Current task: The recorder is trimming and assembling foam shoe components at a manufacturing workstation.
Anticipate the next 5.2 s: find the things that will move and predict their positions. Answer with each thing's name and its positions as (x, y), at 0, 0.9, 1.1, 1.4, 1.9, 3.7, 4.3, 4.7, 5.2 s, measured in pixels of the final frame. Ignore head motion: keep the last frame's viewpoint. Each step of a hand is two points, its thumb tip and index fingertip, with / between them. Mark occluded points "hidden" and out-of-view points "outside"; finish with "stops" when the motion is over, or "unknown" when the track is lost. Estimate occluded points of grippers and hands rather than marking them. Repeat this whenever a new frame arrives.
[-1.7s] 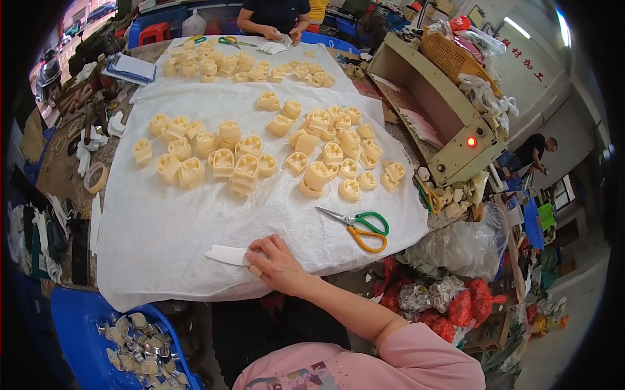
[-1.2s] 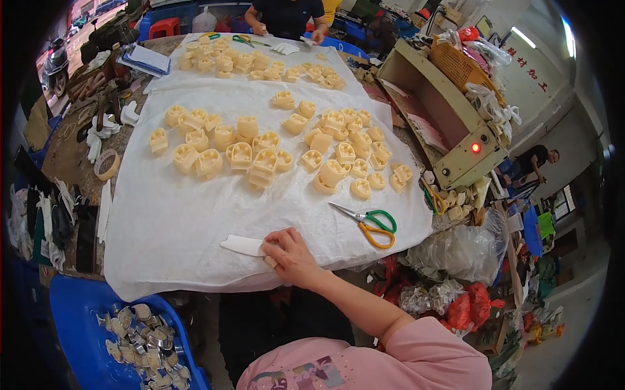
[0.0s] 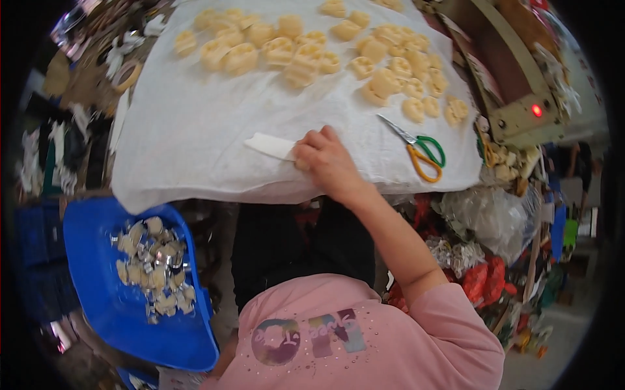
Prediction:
white curved strip: (275, 147) (275, 145) (273, 152) (276, 151) (271, 151) (290, 174) (267, 185) (266, 184) (259, 188)
stack of cream heel blocks: (381, 87) (381, 87) (381, 87) (381, 87) (381, 87) (378, 87) (356, 84) (345, 88) (341, 89)
left hand: (236, 320)/(237, 320) (283, 195)/(297, 176) (299, 187)/(307, 168) (292, 197)/(300, 174) (296, 195)/(297, 171) (263, 166)/(287, 151) (241, 177)/(266, 165) (241, 177)/(264, 167) (233, 182)/(256, 172)
right hand: (303, 162)/(299, 157) (312, 155)/(301, 150) (302, 160)/(299, 156) (300, 163)/(296, 156) (296, 159)/(294, 153) (377, 102)/(387, 69) (346, 103)/(355, 75) (353, 94)/(361, 71) (361, 76)/(357, 65)

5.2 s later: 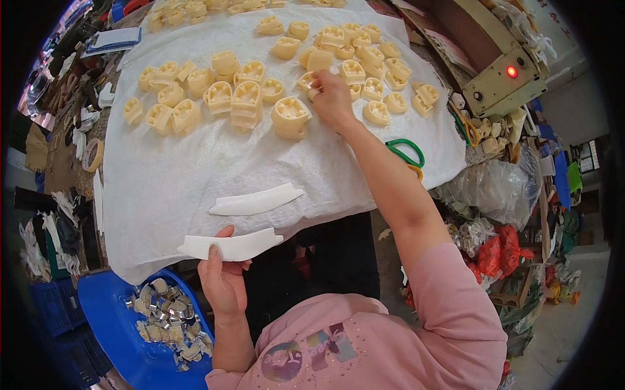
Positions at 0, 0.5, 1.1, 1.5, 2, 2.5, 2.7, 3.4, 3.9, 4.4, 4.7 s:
white curved strip: (231, 247) (224, 236) (234, 248) (234, 248) (237, 249) (239, 250) (240, 250) (239, 253) (265, 241) (269, 241) (262, 245)
cream plastic heel block: (309, 85) (337, 125) (321, 148) (321, 147) (321, 147) (321, 147) (321, 147) (321, 147) (321, 147) (321, 147) (345, 127)
left hand: (208, 245)/(229, 228) (195, 242)/(217, 217) (209, 251)/(230, 229) (206, 249)/(230, 230) (210, 249)/(233, 232) (213, 250)/(236, 233) (213, 249)/(237, 232) (214, 252)/(233, 233) (238, 237)/(259, 217) (251, 245)/(266, 221) (243, 244)/(264, 225)
right hand: (316, 92)/(309, 81) (357, 130)/(347, 117) (348, 155)/(329, 147) (330, 181)/(324, 165) (330, 181)/(325, 164) (326, 173)/(329, 165) (323, 168)/(329, 160) (356, 173)/(357, 167) (414, 216)/(412, 205) (341, 166)/(330, 148) (350, 137)/(347, 119)

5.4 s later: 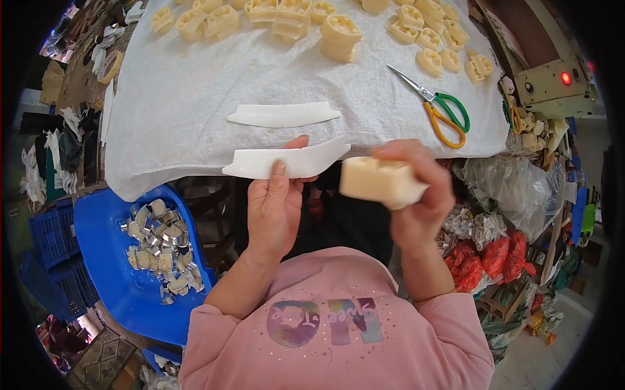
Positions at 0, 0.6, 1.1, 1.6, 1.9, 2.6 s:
white curved strip: (287, 162) (291, 174) (295, 179) (300, 177) (317, 179) (319, 182)
cream plastic heel block: (377, 180) (335, 196) (336, 188) (323, 184) (331, 186) (332, 191)
left hand: (274, 162)/(297, 139) (286, 174)/(319, 152) (288, 186)/(320, 152) (285, 185)/(296, 172) (304, 190)/(308, 178) (308, 192)/(322, 168)
right hand: (378, 188)/(409, 153) (340, 191)/(350, 181) (343, 183)/(348, 169) (341, 202)/(325, 192) stops

